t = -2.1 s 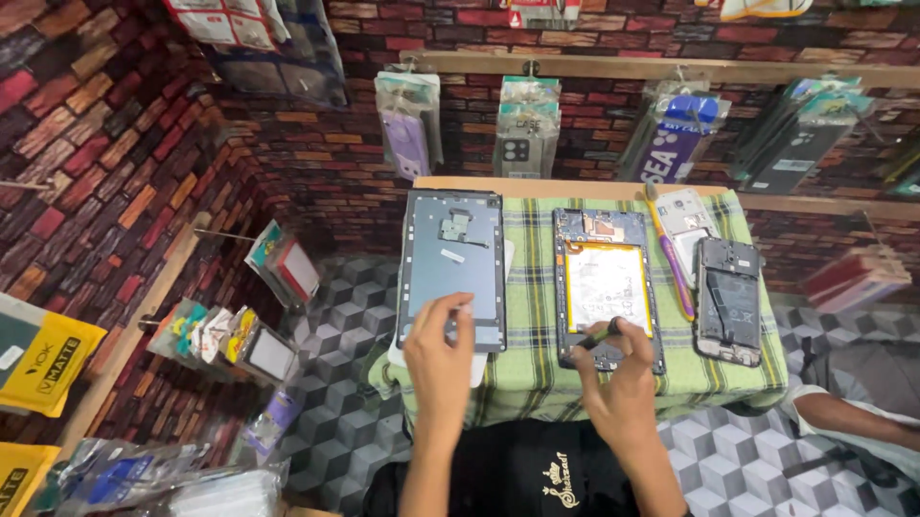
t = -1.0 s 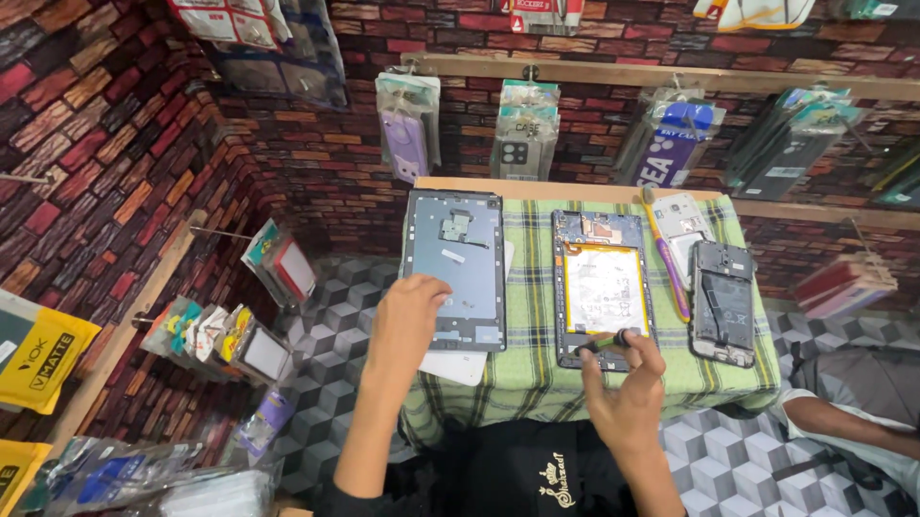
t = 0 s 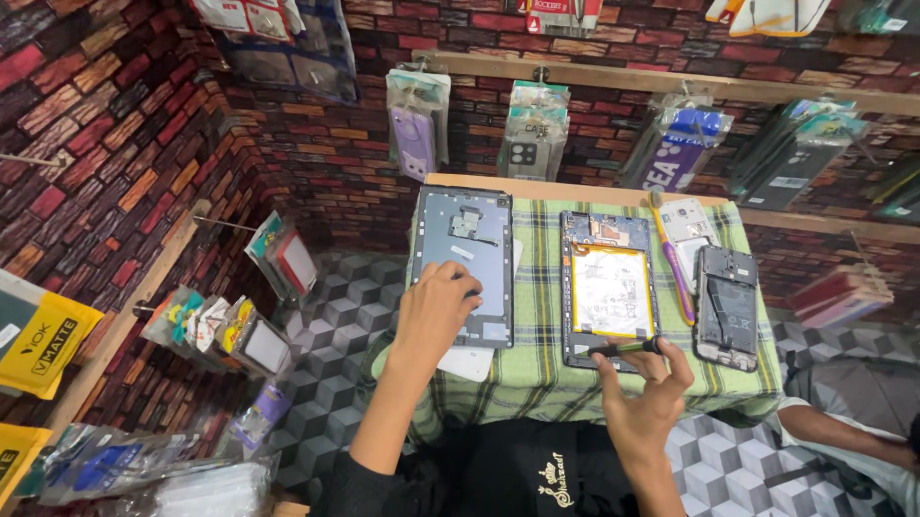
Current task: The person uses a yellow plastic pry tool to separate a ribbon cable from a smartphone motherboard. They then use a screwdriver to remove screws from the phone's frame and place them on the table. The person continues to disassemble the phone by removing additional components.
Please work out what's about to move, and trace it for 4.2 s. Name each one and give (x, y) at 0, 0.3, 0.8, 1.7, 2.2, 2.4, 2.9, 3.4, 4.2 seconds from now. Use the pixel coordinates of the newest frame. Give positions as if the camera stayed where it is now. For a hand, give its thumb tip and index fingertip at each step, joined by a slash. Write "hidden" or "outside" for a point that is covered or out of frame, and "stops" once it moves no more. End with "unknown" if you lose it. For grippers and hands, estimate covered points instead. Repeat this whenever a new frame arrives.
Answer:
green and black screwdriver: (622, 348) (664, 357) (715, 276) (746, 308) (683, 277) (538, 253) (506, 240) (645, 256) (626, 251)
small metal motherboard cover bracket: (464, 224) (464, 224) (464, 224) (464, 224) (464, 224) (464, 224) (469, 227) (607, 230) (591, 229)
left hand: (477, 300)/(476, 292) (479, 300)/(470, 296) (493, 301)/(498, 287) (595, 295)/(588, 290) (597, 283)/(593, 277) (592, 290)/(591, 278) (603, 288)/(598, 280) (599, 281)/(597, 275) (581, 272)/(576, 268)
right hand: (600, 358)/(659, 340) (635, 363)/(710, 361) (692, 274)/(781, 272) (746, 288)/(752, 280) (660, 255)/(661, 244) (542, 258)/(529, 241) (511, 262)/(500, 245) (633, 244)/(634, 240) (585, 254)/(613, 247)

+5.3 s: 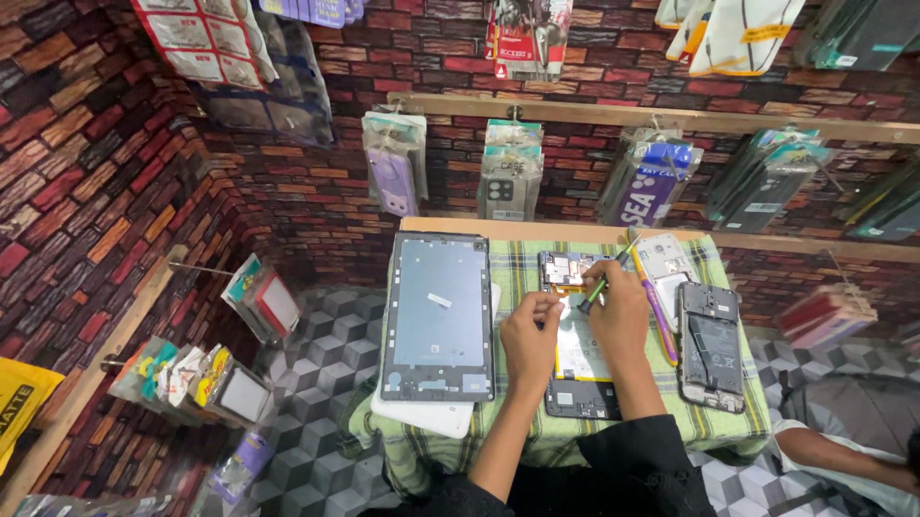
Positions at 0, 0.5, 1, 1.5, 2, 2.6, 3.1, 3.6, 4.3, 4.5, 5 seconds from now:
green and black screwdriver: (607, 276) (574, 286) (573, 288) (565, 268) (644, 281) (634, 289) (643, 291) (631, 293) (636, 296) (636, 295) (630, 299)
right hand: (590, 280)/(593, 276) (576, 298)/(558, 278) (575, 298)/(555, 275) (565, 290)/(556, 276) (629, 276)/(624, 255) (622, 293)/(683, 264) (629, 295)/(701, 268) (620, 298)/(682, 266) (623, 299)/(691, 270) (623, 298)/(690, 269) (615, 307)/(679, 278)

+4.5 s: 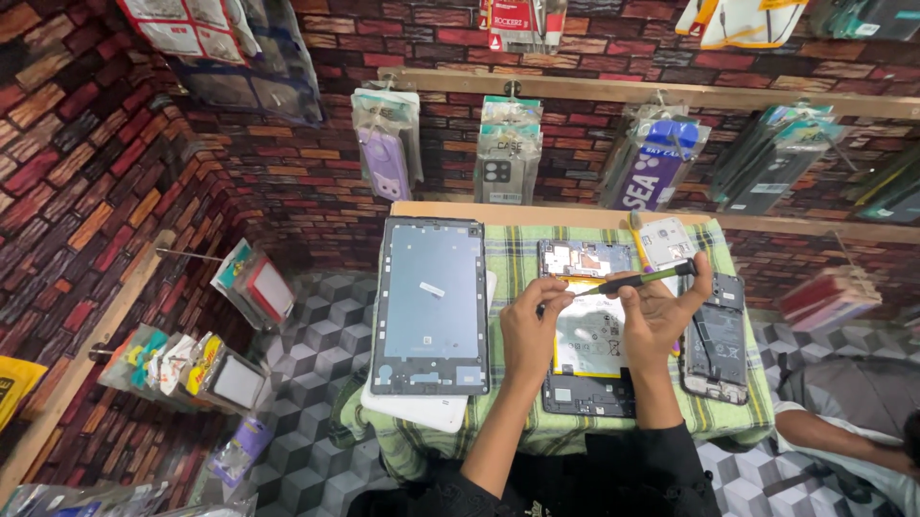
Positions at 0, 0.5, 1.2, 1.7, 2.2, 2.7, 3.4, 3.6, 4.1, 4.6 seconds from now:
green and black screwdriver: (637, 280) (630, 284) (635, 287) (634, 288) (634, 287) (638, 289) (639, 285) (648, 271) (638, 265) (626, 257)
left hand: (569, 294)/(564, 286) (570, 296)/(566, 290) (570, 294)/(556, 282) (566, 291)/(555, 279) (568, 290)/(560, 278) (566, 290)/(561, 276) (550, 281)/(548, 266) (551, 282)/(549, 268) (552, 289)/(554, 264) (558, 293)/(552, 264)
right hand: (623, 284)/(694, 253) (615, 292)/(682, 262) (624, 289)/(692, 266) (621, 292)/(690, 268) (619, 293)/(688, 268) (621, 293)/(688, 271) (625, 287)/(691, 272) (637, 272)/(694, 258) (631, 269)/(680, 247) (628, 264)/(657, 235)

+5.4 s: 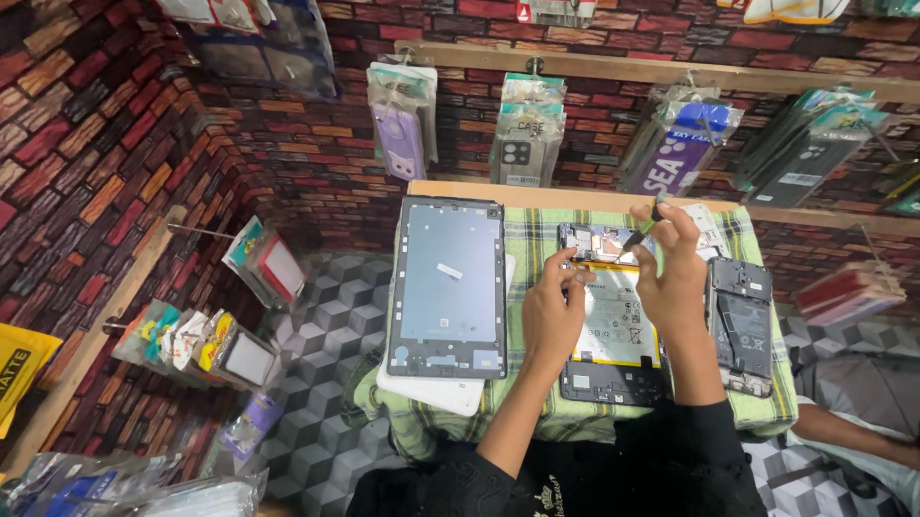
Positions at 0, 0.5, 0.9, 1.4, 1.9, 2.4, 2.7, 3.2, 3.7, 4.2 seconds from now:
green and black screwdriver: (641, 233) (652, 242) (648, 234) (649, 234) (650, 233) (639, 245) (644, 228) (655, 231) (684, 252) (671, 267)
left hand: (576, 278)/(571, 251) (577, 277)/(570, 251) (575, 276)/(568, 250) (572, 276)/(566, 249) (573, 276)/(566, 251) (600, 343)/(602, 324) (475, 328)/(482, 315) (468, 319)/(466, 317) (612, 285)/(601, 282) (596, 260)/(584, 248)
right hand: (637, 246)/(663, 211) (634, 245)/(688, 221) (633, 248)/(673, 221) (631, 239)/(680, 212) (630, 241)/(681, 211) (617, 247)/(666, 234) (627, 237)/(670, 207) (648, 244)/(692, 215) (664, 257)/(738, 246) (654, 272)/(729, 266)

